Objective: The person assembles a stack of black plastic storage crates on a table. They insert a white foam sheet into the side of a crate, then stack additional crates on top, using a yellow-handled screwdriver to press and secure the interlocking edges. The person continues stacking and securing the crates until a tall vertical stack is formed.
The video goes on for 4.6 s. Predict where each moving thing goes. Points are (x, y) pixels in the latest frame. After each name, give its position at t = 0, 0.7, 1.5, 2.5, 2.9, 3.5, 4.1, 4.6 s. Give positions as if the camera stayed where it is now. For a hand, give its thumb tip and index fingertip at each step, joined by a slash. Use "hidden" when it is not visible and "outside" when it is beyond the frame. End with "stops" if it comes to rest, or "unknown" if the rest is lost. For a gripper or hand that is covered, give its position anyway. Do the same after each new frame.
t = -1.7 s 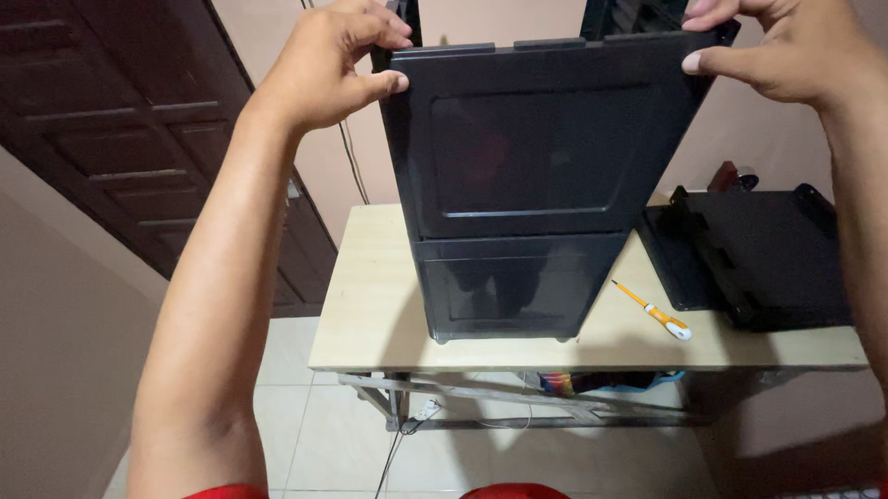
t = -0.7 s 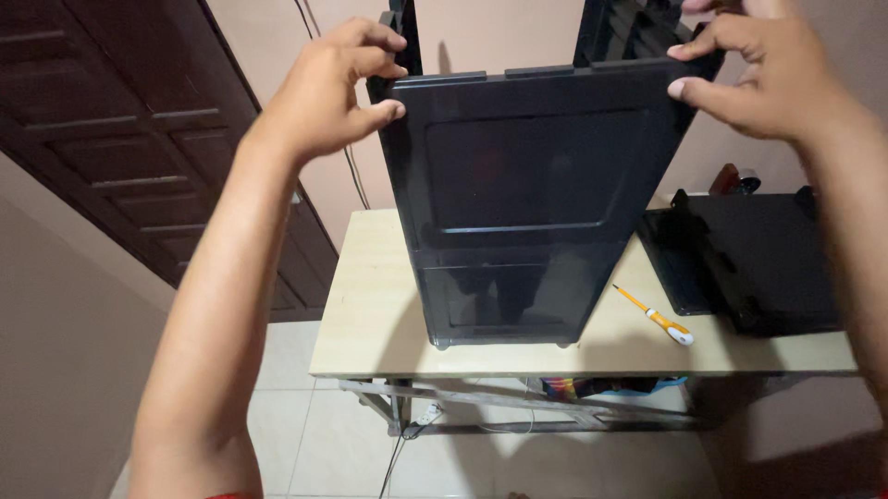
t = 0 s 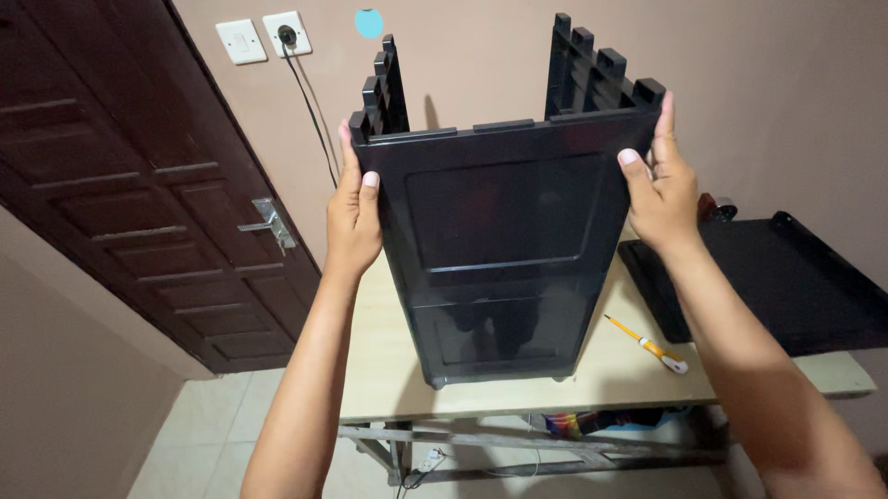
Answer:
black plastic tray panel: (791, 281) (791, 281) (791, 281) (814, 263) (827, 249) (824, 273) (816, 402) outside
left hand: (370, 172)/(340, 124) (412, 281)/(391, 252) (458, 439)/(441, 409) (542, 448)/(520, 423) (563, 447)/(550, 422) (591, 424)/(583, 399) (563, 390)/(564, 362) (402, 430)/(421, 415)
right hand: (626, 155)/(673, 97) (599, 266)/(623, 234) (594, 435)/(601, 418) (772, 320)/(758, 338) (765, 329)/(749, 343) (770, 439)/(745, 437) outside outside

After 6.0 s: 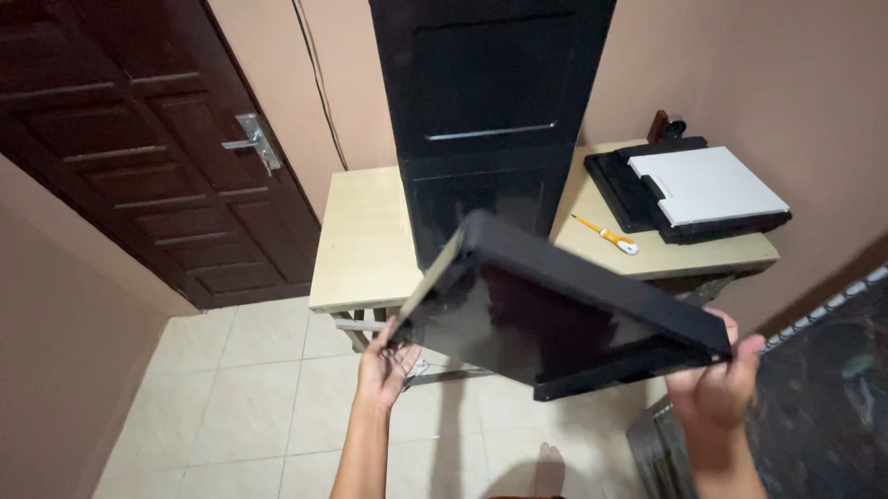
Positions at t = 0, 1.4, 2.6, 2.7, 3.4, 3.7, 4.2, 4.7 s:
black plastic tray panel: (548, 316) (517, 366) (500, 371) (503, 372) (563, 398) (584, 357) (554, 294) (550, 260)
left hand: (383, 335)/(397, 320) (398, 287)/(402, 235) (377, 299)/(380, 244) (384, 293)/(388, 246) (423, 316)/(431, 316) (427, 358)/(431, 333) (425, 350)/(432, 354) (414, 321)/(414, 326)
right hand: (765, 337)/(698, 311) outside/(674, 416) outside/(648, 413) outside/(652, 409) (725, 469)/(690, 422) (774, 403)/(723, 370) (716, 372)/(692, 311) (687, 359)/(729, 300)

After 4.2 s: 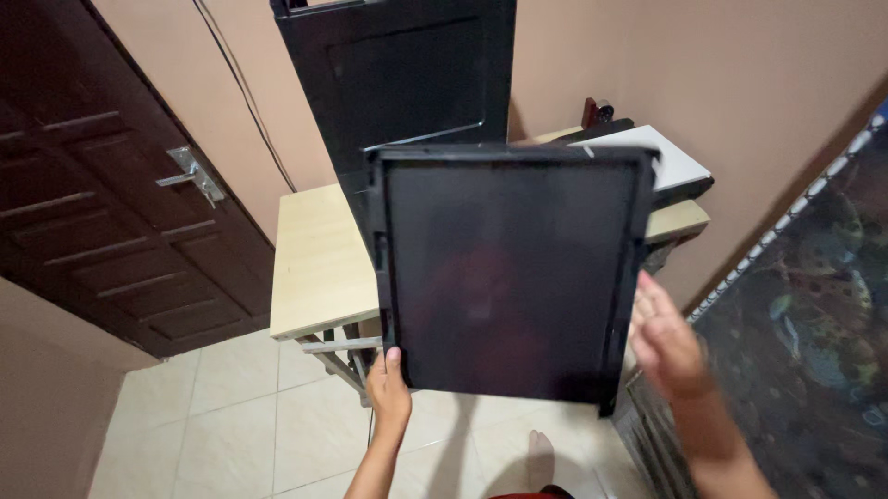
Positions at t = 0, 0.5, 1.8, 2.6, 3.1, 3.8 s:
black plastic tray panel: (509, 274) (500, 242) (500, 155) outside outside outside
left hand: (393, 347)/(402, 351) (377, 319)/(380, 325) (447, 303)/(371, 252) (274, 21)/outside outside outside
right hand: (653, 318)/(630, 269) (629, 312)/(657, 253) (620, 222)/(614, 202) outside outside outside

